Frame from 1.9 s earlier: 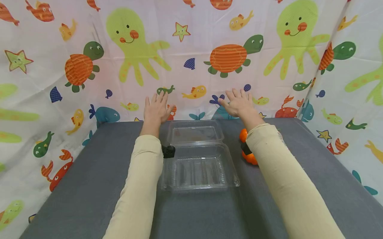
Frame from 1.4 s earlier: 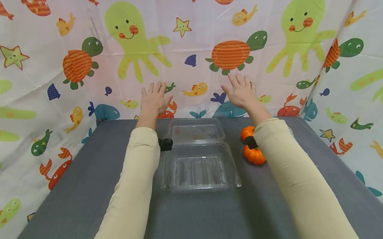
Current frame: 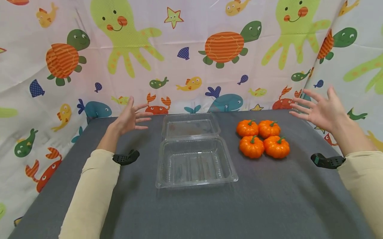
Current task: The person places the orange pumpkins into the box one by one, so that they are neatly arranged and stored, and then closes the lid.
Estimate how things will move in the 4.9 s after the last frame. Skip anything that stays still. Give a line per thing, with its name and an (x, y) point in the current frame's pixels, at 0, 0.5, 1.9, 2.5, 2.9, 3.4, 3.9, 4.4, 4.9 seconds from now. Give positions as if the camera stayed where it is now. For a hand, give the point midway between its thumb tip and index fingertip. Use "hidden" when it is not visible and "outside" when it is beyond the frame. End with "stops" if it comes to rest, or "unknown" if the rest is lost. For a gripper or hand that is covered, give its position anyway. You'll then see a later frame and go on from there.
small orange pumpkin: (277, 147) (277, 147) (276, 147) (281, 142) (288, 125) (267, 115) (230, 118) (199, 124) (184, 141)
left hand: (143, 100) (153, 119) (172, 137) stops
right hand: (313, 86) (311, 112) (282, 141) (290, 136) (296, 120) (274, 111) (237, 114) (206, 120) (189, 135)

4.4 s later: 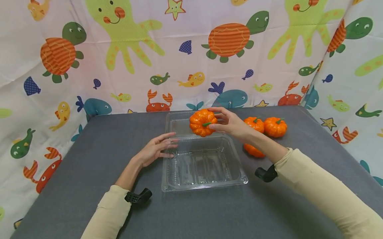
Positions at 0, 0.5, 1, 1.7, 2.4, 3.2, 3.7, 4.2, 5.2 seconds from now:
small orange pumpkin: (203, 123) (186, 140) (183, 151) stops
right hand: (210, 118) (192, 134) (188, 146) (189, 148) (193, 141) (234, 104) (262, 101) (280, 111) (263, 136)

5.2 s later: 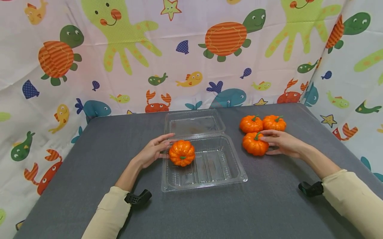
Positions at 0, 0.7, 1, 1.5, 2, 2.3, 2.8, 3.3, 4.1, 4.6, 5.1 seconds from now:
small orange pumpkin: (256, 144) (258, 146) (258, 141) (251, 132) (232, 135) (221, 142) (200, 156) (186, 167) (184, 172) stops
right hand: (261, 135) (263, 139) (262, 135) (256, 128) (236, 132) (225, 139) (205, 152) (191, 161) (186, 167) stops

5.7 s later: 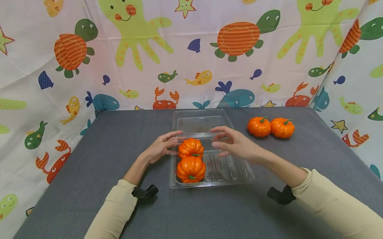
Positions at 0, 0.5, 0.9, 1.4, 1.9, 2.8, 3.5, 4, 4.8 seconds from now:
small orange pumpkin: (282, 128) (282, 128) (282, 128) (282, 128) (282, 128) (282, 128) (283, 126) (285, 124) (275, 114)
right hand: (213, 138) (235, 117) (252, 109) (280, 106) (299, 113) (292, 122) (287, 122) (289, 119) (280, 109)

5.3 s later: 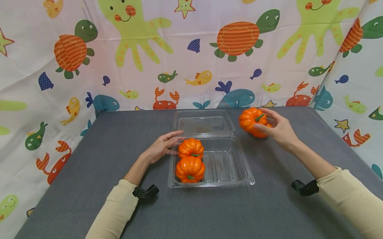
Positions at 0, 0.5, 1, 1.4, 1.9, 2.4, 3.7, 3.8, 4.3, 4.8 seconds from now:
small orange pumpkin: (253, 121) (233, 131) (219, 142) (216, 147) (216, 149) (218, 151) (216, 149) stops
right hand: (258, 116) (237, 128) (221, 140) (216, 145) (215, 148) (220, 148) (221, 147) (222, 146) (229, 137) (249, 120)

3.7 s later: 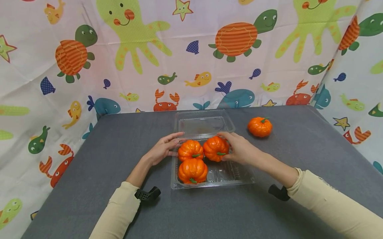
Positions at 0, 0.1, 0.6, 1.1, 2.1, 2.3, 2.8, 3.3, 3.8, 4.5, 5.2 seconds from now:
small orange pumpkin: (260, 127) (260, 127) (260, 127) (260, 127) (260, 127) (259, 127) (260, 129) (259, 130) (258, 126) (247, 133) (235, 152)
right hand: (221, 147) (222, 146) (229, 137) (248, 120) (268, 118) (266, 120) (265, 124) (266, 124) (265, 121) (255, 129) (241, 148)

